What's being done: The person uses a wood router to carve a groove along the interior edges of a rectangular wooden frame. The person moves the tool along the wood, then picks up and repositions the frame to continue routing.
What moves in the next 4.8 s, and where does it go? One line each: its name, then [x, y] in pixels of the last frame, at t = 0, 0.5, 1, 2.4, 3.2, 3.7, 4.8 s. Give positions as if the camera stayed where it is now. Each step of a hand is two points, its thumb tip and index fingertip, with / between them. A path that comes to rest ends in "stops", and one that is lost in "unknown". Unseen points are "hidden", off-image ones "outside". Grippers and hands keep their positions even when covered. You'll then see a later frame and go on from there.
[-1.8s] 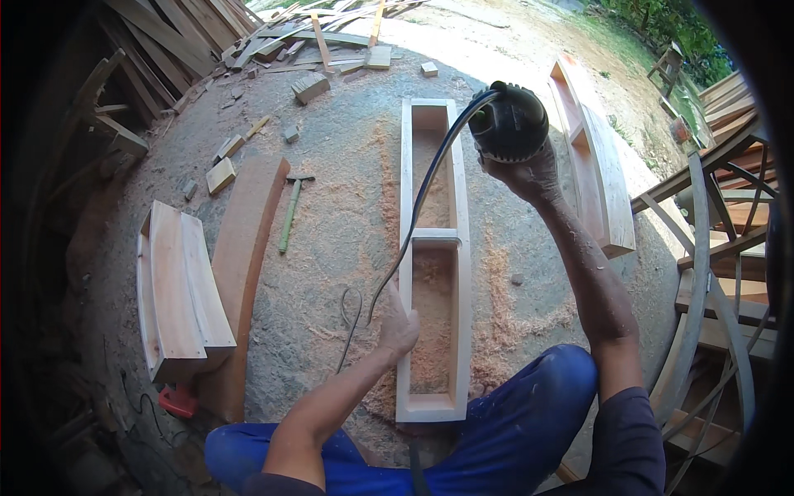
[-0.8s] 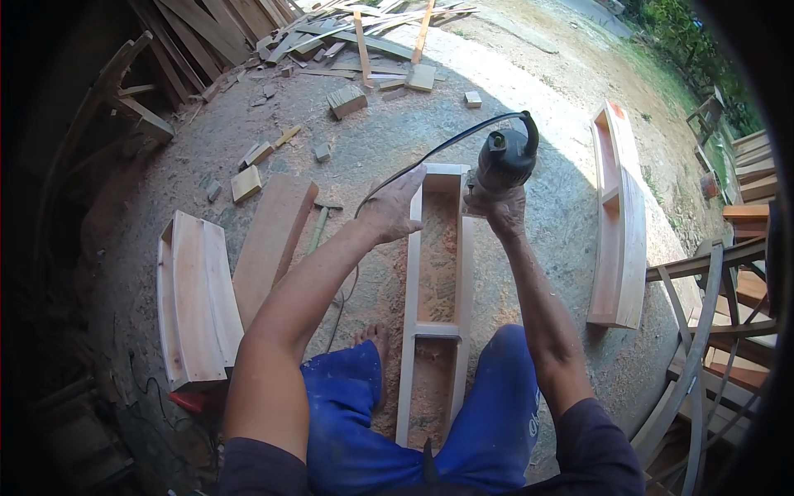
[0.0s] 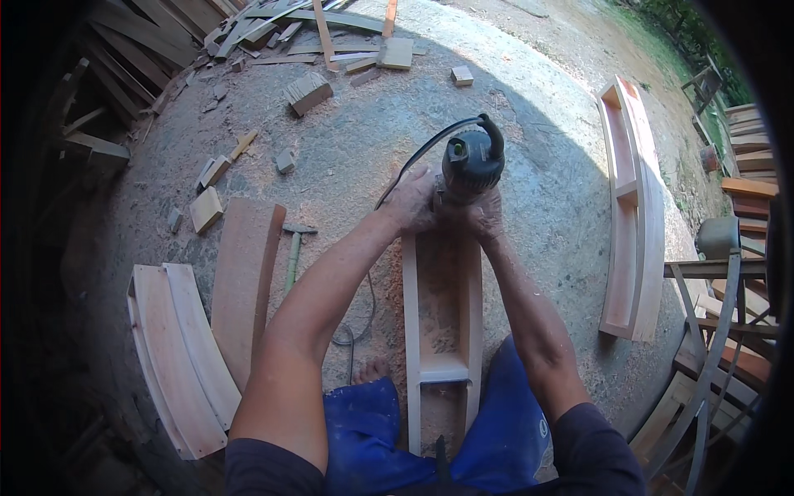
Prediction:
black corded wood router: [471, 167] [470, 154] [435, 152] [417, 299] [417, 383] [415, 364] [406, 233]
left hand: [448, 217]/[455, 178] [448, 206]/[454, 167] [419, 205]/[425, 171] [415, 327]/[419, 299] [421, 380]/[419, 355] [420, 372]/[420, 347] [411, 281]/[412, 251]
right hand: [436, 201]/[457, 162] [437, 192]/[456, 155] [409, 192]/[430, 154] [397, 324]/[406, 278] [415, 386]/[413, 352] [414, 368]/[412, 335] [394, 273]/[405, 225]

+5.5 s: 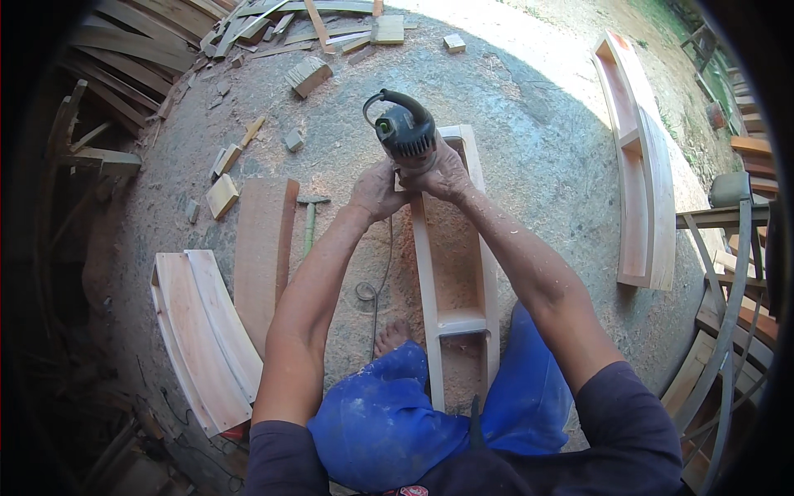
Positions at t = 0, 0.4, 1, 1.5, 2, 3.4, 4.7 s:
black corded wood router: [407, 138] [408, 121] [402, 112] [419, 109] [448, 106] [480, 107] [550, 192]
left hand: [414, 195]/[407, 164] [414, 180]/[405, 152] [414, 176]/[390, 142] [431, 214]/[399, 181] [432, 215]/[399, 180] [432, 213]/[412, 190] [496, 280]/[447, 253]
right hand: [401, 179]/[404, 135] [398, 164]/[403, 123] [391, 153]/[407, 113] [402, 145]/[417, 118] [425, 142]/[439, 113] [451, 143]/[459, 124] [520, 182]/[537, 163]

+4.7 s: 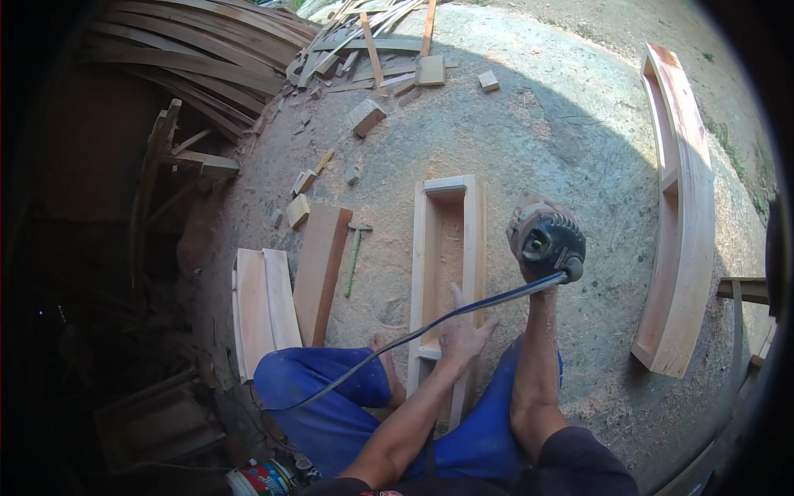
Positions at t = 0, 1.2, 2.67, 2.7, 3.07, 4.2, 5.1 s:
black corded wood router: [548, 246] [551, 242] [496, 169] [495, 167] [499, 160] [468, 155] [446, 159]
rectangular wooden frame with divider: [437, 350] [417, 298] [445, 348] stops
left hand: [492, 322]/[451, 289] [405, 251]/[402, 242] [472, 208]/[477, 184] [472, 208]/[477, 183] [478, 205]/[483, 174] [456, 200]/[464, 179] [440, 212]/[440, 183]
right hand: [516, 233]/[538, 214] [505, 240]/[535, 216] [464, 202]/[483, 170] [464, 201]/[483, 169] [473, 191]/[488, 163] [440, 190]/[462, 158] [425, 196]/[439, 163]

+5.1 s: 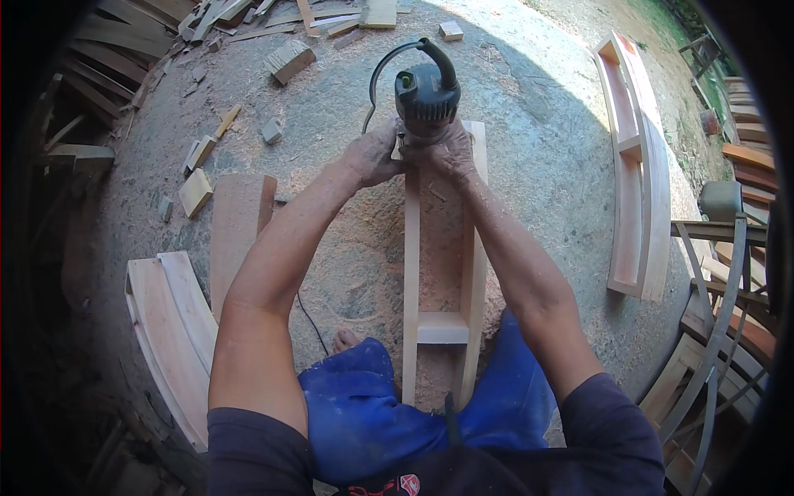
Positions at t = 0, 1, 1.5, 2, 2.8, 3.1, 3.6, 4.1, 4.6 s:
black corded wood router: [427, 102] [423, 236] [425, 299] [422, 328] [411, 344] [409, 323] [413, 250] [413, 182] [412, 138]
left hand: [415, 166]/[409, 132] [411, 269]/[417, 238] [407, 315]/[407, 273] [408, 333]/[401, 293] [404, 337]/[403, 299] [405, 328]/[405, 291] [413, 283]/[416, 246] [414, 237]/[421, 192] [410, 199]/[412, 157]
right hand: [401, 146]/[416, 107] [397, 261]/[412, 216] [407, 317]/[417, 280] [406, 346]/[416, 302] [411, 350]/[407, 315] [411, 327]/[409, 292] [397, 275]/[406, 227] [396, 217]/[408, 169] [398, 176]/[409, 128]

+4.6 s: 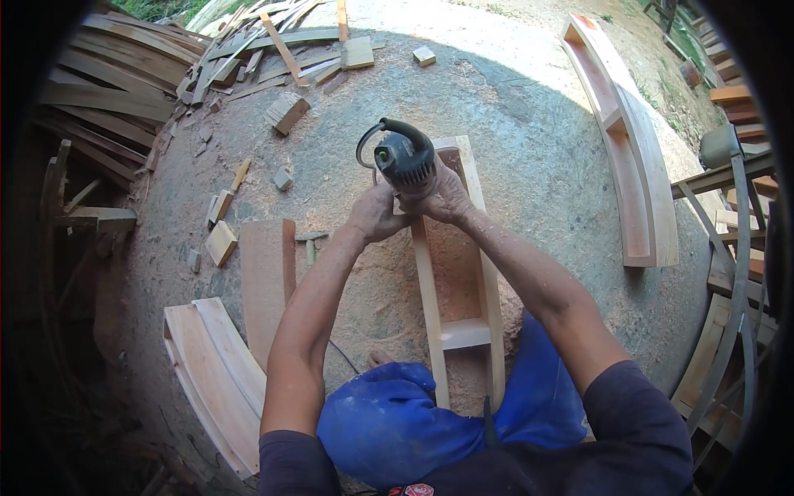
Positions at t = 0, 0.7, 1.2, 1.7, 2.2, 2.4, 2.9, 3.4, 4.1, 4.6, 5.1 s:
black corded wood router: [407, 164] [402, 127] [403, 124] [408, 121] [439, 118] [449, 116] [465, 113] [474, 112] [510, 156] [546, 193] [523, 192]
rectangular wooden frame with divider: [464, 335] [464, 335] [464, 335] [465, 334] [467, 335] [468, 335] [468, 334] [469, 334] [474, 331] [478, 260] [486, 275]
left hand: [417, 220]/[412, 181] [411, 190]/[401, 159] [419, 197]/[388, 168] [433, 226]/[407, 199] [432, 230]/[403, 197] [432, 229]/[403, 196] [432, 229]/[403, 197] [433, 229]/[403, 197] [451, 314]/[416, 284] [448, 236]/[412, 210] [442, 269]/[437, 200]
right hand: [400, 201]/[402, 155] [395, 170]/[398, 132] [393, 167]/[406, 128] [397, 164]/[413, 129] [415, 156]/[436, 129] [425, 154]/[444, 127] [437, 151]/[456, 122] [443, 152]/[465, 121] [464, 190]/[475, 166] [499, 231]/[510, 207] [492, 249]/[503, 197]

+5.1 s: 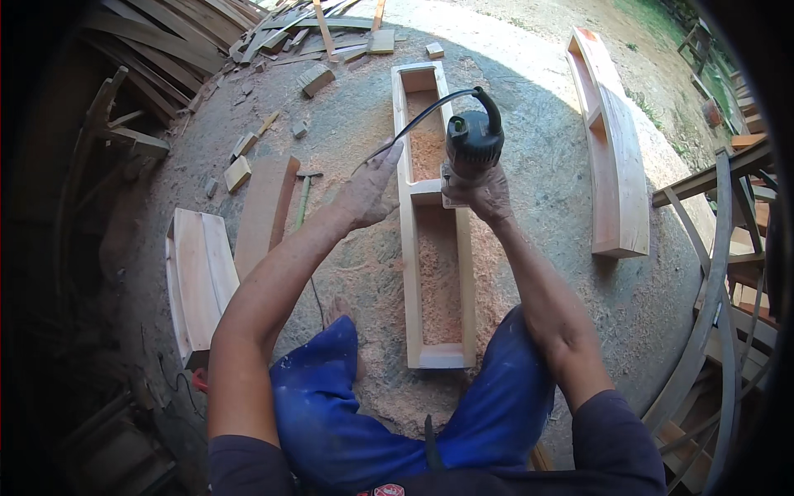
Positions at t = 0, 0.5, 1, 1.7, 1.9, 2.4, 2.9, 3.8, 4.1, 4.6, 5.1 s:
black corded wood router: [474, 146] [465, 162] [464, 166] [447, 158] [437, 158] [398, 161] [401, 168] [425, 249] [428, 248] [426, 216] [422, 186]
left hand: [398, 202]/[400, 143] [443, 223]/[432, 171] [442, 208]/[439, 178] [439, 209]/[437, 176] [433, 211]/[433, 180] [408, 214]/[408, 187] [411, 226]/[404, 192] [419, 292]/[409, 247] [438, 311]/[418, 266] [429, 312]/[400, 272] [432, 313]/[401, 274]
right hand: [441, 189]/[458, 150] [435, 209]/[450, 168] [435, 207]/[452, 168] [423, 200]/[441, 158] [414, 198]/[433, 161] [397, 203]/[403, 172] [395, 210]/[410, 168] [402, 283]/[418, 242] [402, 278]/[416, 244] [403, 254]/[419, 216] [401, 228]/[415, 190]

